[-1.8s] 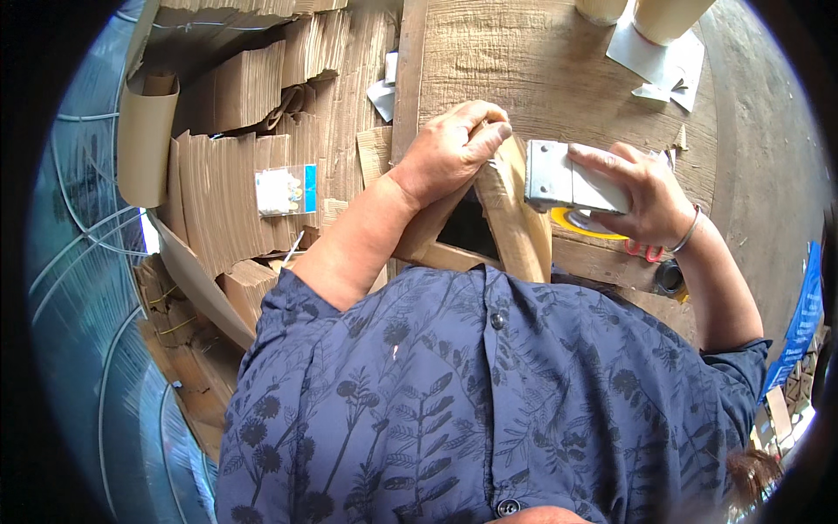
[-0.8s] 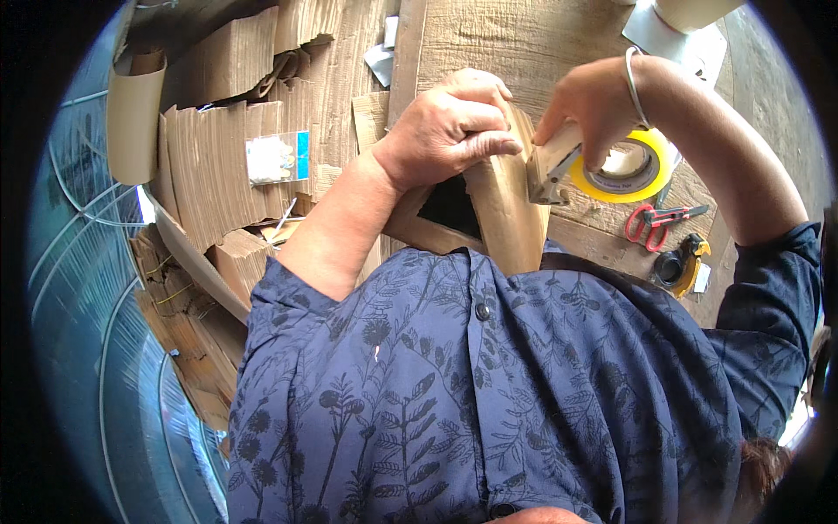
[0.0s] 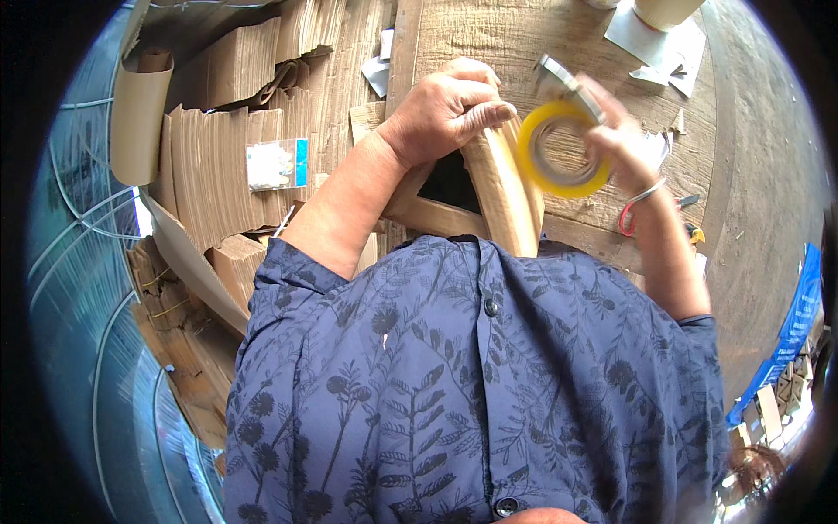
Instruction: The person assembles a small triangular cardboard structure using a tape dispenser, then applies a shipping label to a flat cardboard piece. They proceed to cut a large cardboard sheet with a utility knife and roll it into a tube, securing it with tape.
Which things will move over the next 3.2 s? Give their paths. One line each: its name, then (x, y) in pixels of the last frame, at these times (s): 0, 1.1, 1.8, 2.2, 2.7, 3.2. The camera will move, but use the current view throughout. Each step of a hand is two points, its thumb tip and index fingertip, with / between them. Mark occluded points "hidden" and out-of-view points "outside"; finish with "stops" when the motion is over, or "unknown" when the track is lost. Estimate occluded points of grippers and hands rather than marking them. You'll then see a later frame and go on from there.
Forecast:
triangular cardboard box: (471, 183) (486, 170) (486, 170) (486, 170) (526, 150) (535, 169)
metal tape dispenser with yellow roll: (566, 131) (573, 272) (492, 307) (494, 291) (522, 289) (580, 288)
left hand: (508, 119)/(494, 120) (501, 190)/(547, 225) (368, 115)/(379, 118) (446, 131)/(454, 134) (493, 109)/(506, 82) (508, 184)/(545, 137)
right hand: (591, 133)/(581, 83) (590, 298)/(599, 288) (498, 338)/(507, 309) (501, 324)/(505, 290) (520, 312)/(540, 284) (570, 321)/(606, 289)

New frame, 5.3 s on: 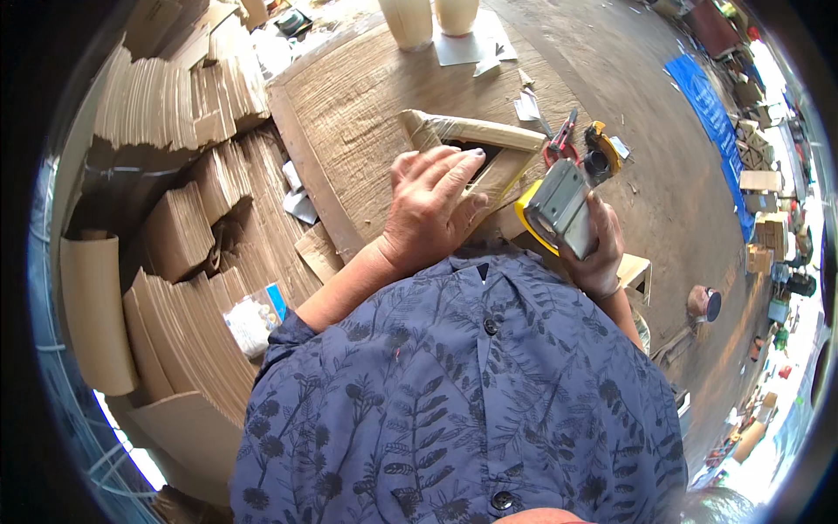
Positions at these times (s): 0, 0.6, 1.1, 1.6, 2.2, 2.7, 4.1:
triangular cardboard box: (478, 160) (461, 165) (461, 165) (455, 137) (501, 108) (494, 110) (480, 167)
metal tape dispenser with yellow roll: (558, 212) (549, 241) (524, 219) (527, 174) (523, 133) (543, 162) (539, 119)
left hand: (481, 198)/(482, 157) (403, 211)/(411, 216) (429, 190)/(430, 198) (431, 142)/(400, 125) (484, 105)/(492, 91) (484, 114)/(490, 99) (485, 73)/(493, 78)
right hand: (564, 232)/(590, 187) (558, 265)/(556, 223) (534, 243)/(533, 195) (540, 198)/(533, 149) (533, 163)/(537, 116) (544, 156)/(530, 136) (567, 156)/(562, 103)

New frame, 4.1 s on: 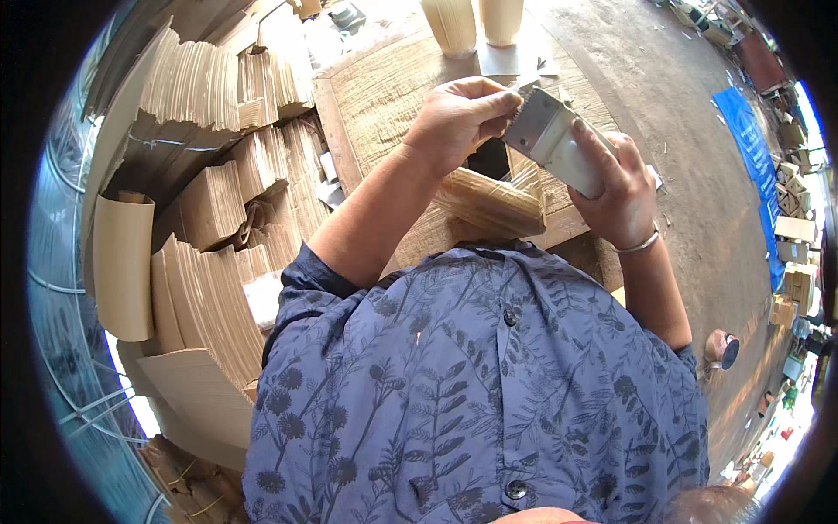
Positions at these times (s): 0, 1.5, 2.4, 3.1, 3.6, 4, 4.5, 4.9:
triangular cardboard box: (491, 183) (493, 174) (504, 176) (497, 165) (497, 165) (502, 160) (507, 163) (491, 162)
metal tape dispenser with yellow roll: (555, 141) (583, 165) (580, 192) (581, 130) (567, 158) (560, 154) (570, 179) (571, 160)
left hand: (504, 91)/(513, 96) (539, 135)/(523, 129) (534, 131)/(523, 125) (536, 79)/(542, 88) (480, 104)/(476, 113) (511, 111)/(499, 126) (519, 123)/(490, 128) (492, 116)/(459, 120)
right hand: (582, 182)/(577, 128) (601, 196)/(589, 142) (577, 190)/(550, 181) (595, 164)/(599, 115) (579, 178)/(576, 129) (570, 173)/(560, 125) (577, 183)/(547, 158) (575, 155)/(559, 132)

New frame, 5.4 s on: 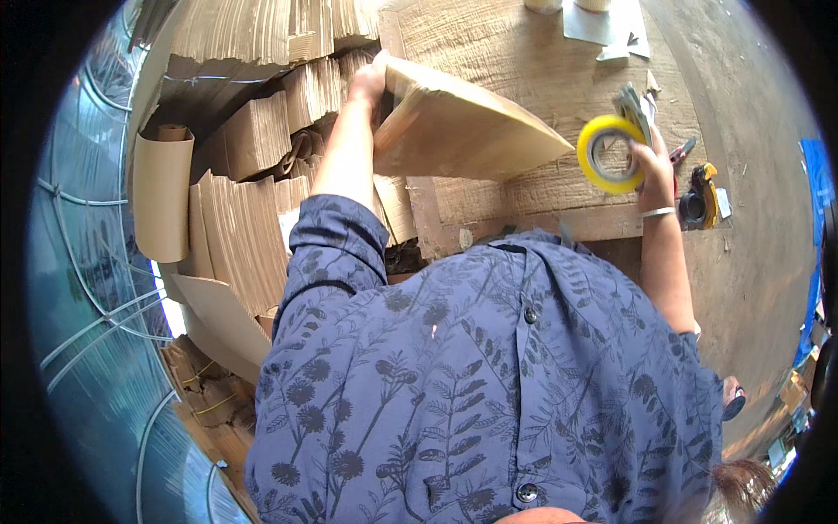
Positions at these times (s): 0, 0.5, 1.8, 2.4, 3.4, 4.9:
triangular cardboard box: (458, 124) (459, 171) (460, 135) (488, 174) (489, 188) (534, 181)
metal tape dispenser with yellow roll: (618, 144) (626, 149) (600, 118) (625, 134) (594, 211) (564, 282)
left hand: (379, 52)/(384, 63) (368, 133)/(371, 130) (356, 122)/(383, 126) (422, 193)/(409, 169) (446, 218)/(436, 196) (455, 168)/(458, 169)
right hand: (631, 143)/(634, 118) (640, 153)/(635, 144) (619, 119)/(607, 113) (640, 143)/(627, 125) (611, 220)/(609, 184) (580, 313)/(567, 264)

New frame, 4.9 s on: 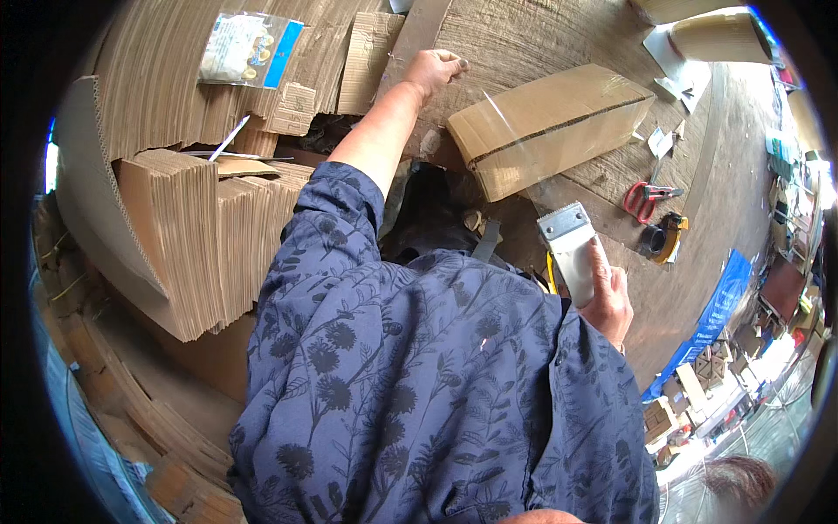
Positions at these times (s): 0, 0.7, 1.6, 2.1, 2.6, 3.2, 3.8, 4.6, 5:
triangular cardboard box: (550, 128) (550, 128) (553, 127) (558, 137) (579, 130) (525, 63) (527, 40) (402, 15) (421, 4)
metal tape dispenser with yellow roll: (572, 252) (539, 214) (526, 204) (523, 199) (527, 184) (509, 166) (475, 100) (494, 133) (439, 77)
left hand: (467, 62)/(466, 65) (481, 107)/(475, 105) (490, 110)/(478, 108) (504, 114)/(488, 120) (516, 75)/(482, 71) (450, 19)/(426, 28) (470, 29)/(430, 46) outside outside
right hand: (569, 289)/(597, 237) (537, 254)/(556, 201) (524, 233)/(544, 194) (518, 228)/(536, 192) (516, 219)/(537, 178) (503, 200)/(518, 157) (473, 137)/(478, 94) (498, 171)/(502, 126) (450, 95)/(448, 86)

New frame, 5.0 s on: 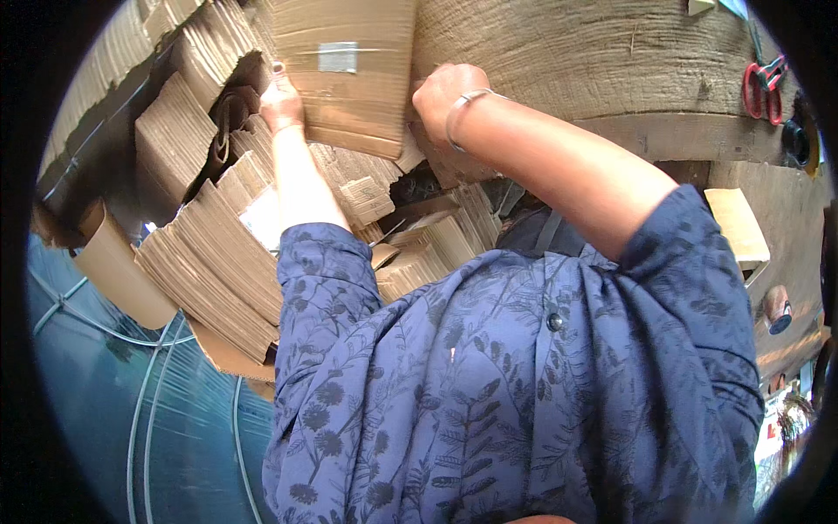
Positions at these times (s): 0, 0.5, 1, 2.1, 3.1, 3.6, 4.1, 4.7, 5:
triangular cardboard box: (347, 65) (463, 13) (463, 10) (571, 59) (652, 46) hidden hidden hidden hidden
metal tape dispenser with yellow roll: (426, 121) (680, 143) hidden hidden hidden hidden hidden hidden hidden
left hand: (279, 69)/(288, 82) (433, 81)/(386, 49) (474, 106)/(439, 62) (535, 90)/(509, 82) (646, 14)/outside unknown
right hand: (454, 123)/(448, 110) (680, 140)/(686, 94) unknown

